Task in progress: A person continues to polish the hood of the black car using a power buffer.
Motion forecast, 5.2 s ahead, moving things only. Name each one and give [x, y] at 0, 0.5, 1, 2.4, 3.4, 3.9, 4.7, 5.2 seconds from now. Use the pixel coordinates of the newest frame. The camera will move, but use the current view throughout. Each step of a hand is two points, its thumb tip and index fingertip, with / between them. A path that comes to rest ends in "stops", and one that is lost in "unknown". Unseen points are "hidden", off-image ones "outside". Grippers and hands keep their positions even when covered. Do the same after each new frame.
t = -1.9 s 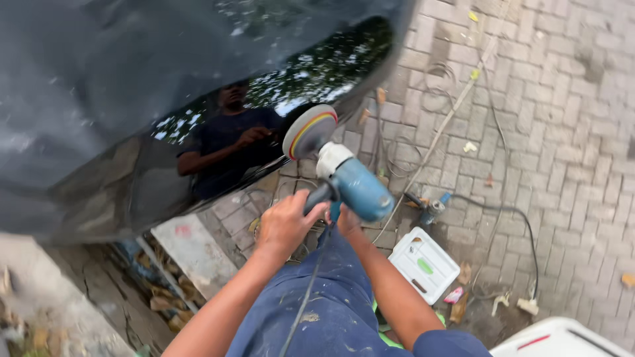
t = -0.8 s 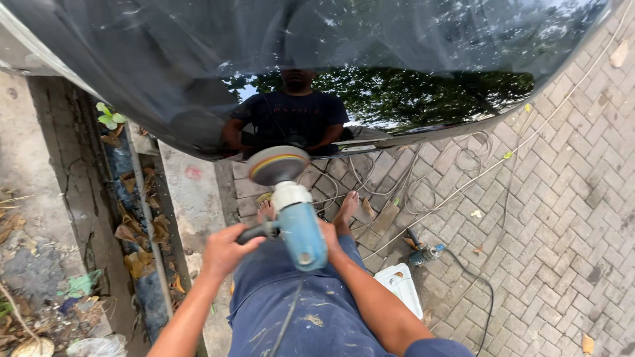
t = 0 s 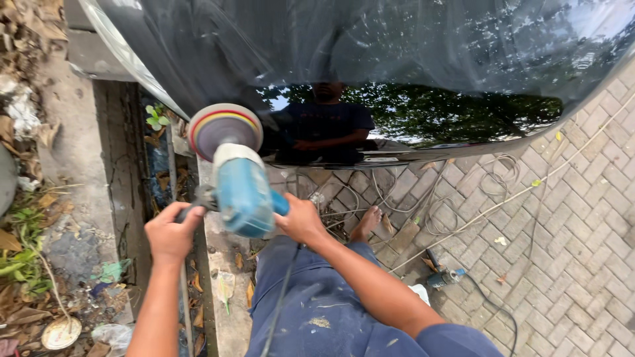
blue power buffer: [237, 174] [309, 107] [529, 101] [553, 30] [165, 55] [433, 100] [209, 110] [91, 10]
left hand: [207, 214]/[198, 213] [262, 126]/[246, 150] [493, 93]/[472, 69] outside [92, 93]/[103, 118] [396, 102]/[370, 103] [167, 150]/[168, 163] [46, 58]/[61, 100]
right hand: [267, 227]/[279, 215] [341, 173]/[343, 160] [513, 164]/[483, 168] [511, 136]/[515, 121] [243, 132]/[227, 122] [429, 196]/[426, 183] [279, 174]/[267, 168] [186, 89]/[171, 88]

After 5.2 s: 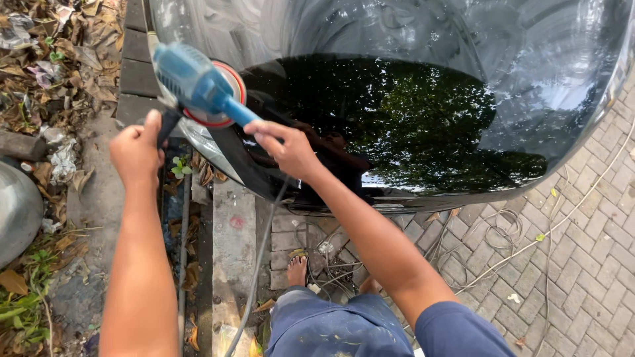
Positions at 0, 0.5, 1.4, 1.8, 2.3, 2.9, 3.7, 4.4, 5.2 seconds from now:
blue power buffer: [201, 88] [313, 204] [402, 181] [270, 185] [443, 214] [274, 219] [574, 200] [500, 155] [571, 120]
left hand: [157, 119]/[159, 149] [277, 235]/[271, 239] [367, 192]/[355, 193] [219, 215]/[226, 224] [422, 227]/[404, 219] [240, 258]/[243, 271] [573, 209]/[548, 203] [466, 173]/[453, 180] [542, 127]/[526, 125]
right hand: [259, 142]/[249, 141] [361, 261]/[355, 257] [414, 251]/[413, 245] [327, 240]/[324, 235] [445, 282]/[444, 274] [327, 265]/[321, 263] [557, 262]/[559, 255] [524, 220]/[524, 203] [573, 191]/[574, 173]

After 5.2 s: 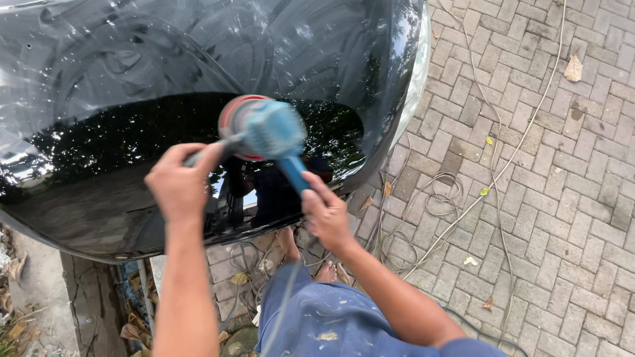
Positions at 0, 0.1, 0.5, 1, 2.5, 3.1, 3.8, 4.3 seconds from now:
blue power buffer: [265, 131] [218, 132] [228, 100] [349, 79] [349, 34] [93, 38] outside outside
left hand: [223, 152]/[208, 154] [166, 159]/[159, 164] [175, 116]/[170, 129] [309, 74]/[289, 82] [304, 23]/[287, 34] [34, 67]/[38, 105] outside outside/[116, 31]
right hand: [307, 199]/[306, 178] [267, 199]/[264, 177] [275, 169]/[271, 145] [374, 149]/[380, 131] [366, 109]/[374, 90] [153, 96]/[143, 75] [349, 62]/[358, 45] [216, 55]/[218, 30]

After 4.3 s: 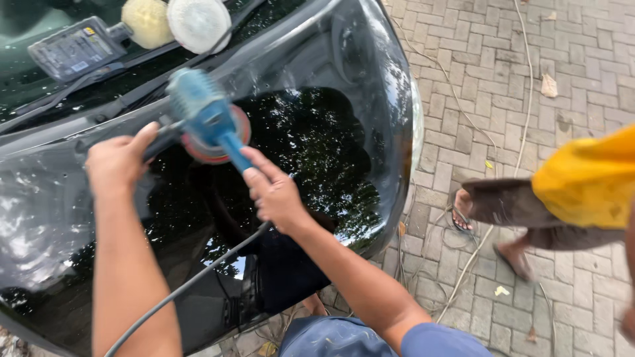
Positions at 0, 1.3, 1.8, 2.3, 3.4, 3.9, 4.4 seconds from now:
blue power buffer: [208, 119] [324, 67] [181, 115] [254, 95] [161, 182] [360, 130] [241, 178]
left hand: [156, 131]/[150, 162] [236, 269]/[216, 223] unknown
right hand: [249, 179]/[246, 154] [345, 131]/[346, 121] [216, 182]/[217, 174] [277, 169]/[277, 162] [223, 231]/[210, 222] [390, 195]/[386, 182] [293, 237]/[285, 224]

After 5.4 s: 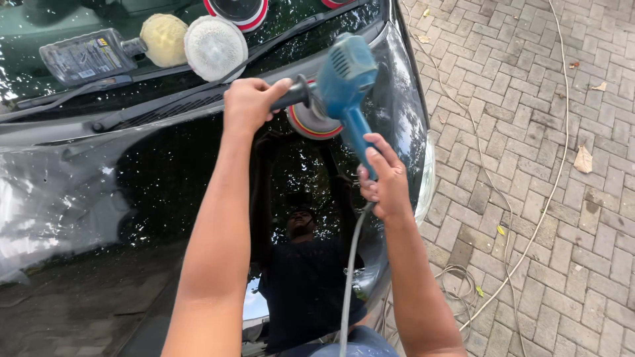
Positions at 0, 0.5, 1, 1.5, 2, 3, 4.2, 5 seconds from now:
blue power buffer: [335, 89] [170, 114] [106, 123] [287, 71] [87, 130] [403, 23] [291, 113] [412, 53]
left hand: [292, 91]/[281, 105] [123, 139]/[116, 150] [56, 151]/[59, 170] [240, 80]/[230, 97] [37, 164]/[43, 188] [350, 36]/[340, 55] [231, 135]/[229, 157] [357, 63]/[346, 79]
right hand: [371, 156]/[367, 141] [214, 182]/[206, 165] [151, 179]/[139, 168] [330, 129]/[324, 114] [137, 184]/[124, 173] [445, 78]/[436, 65] [346, 167]/[333, 157] [447, 114]/[438, 101]

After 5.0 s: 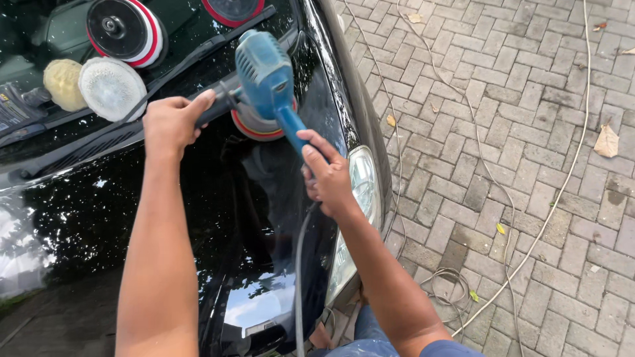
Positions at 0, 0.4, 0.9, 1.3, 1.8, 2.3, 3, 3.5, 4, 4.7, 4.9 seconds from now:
blue power buffer: [264, 87] [226, 145] [172, 197] [261, 127] [278, 170] [210, 270] [284, 76] [236, 215] [259, 272] [304, 52] [304, 63]
left hand: [209, 104]/[204, 120] [172, 160]/[166, 180] [114, 218]/[117, 240] [203, 136]/[196, 156] [220, 171]/[212, 192] [146, 297]/[146, 318] [225, 86]/[218, 114] [181, 235]/[178, 258] [202, 312]/[204, 305] [243, 76]/[251, 64] [246, 86]/[254, 75]
right hand: [307, 153]/[301, 138] [267, 213]/[260, 198] [222, 262]/[210, 251] [296, 200]/[289, 183] [306, 254]/[297, 237] [256, 354]/[246, 335] [321, 144]/[312, 127] [281, 293]/[273, 273] [314, 353]/[304, 334] [358, 85]/[349, 69] [359, 99]/[350, 82]

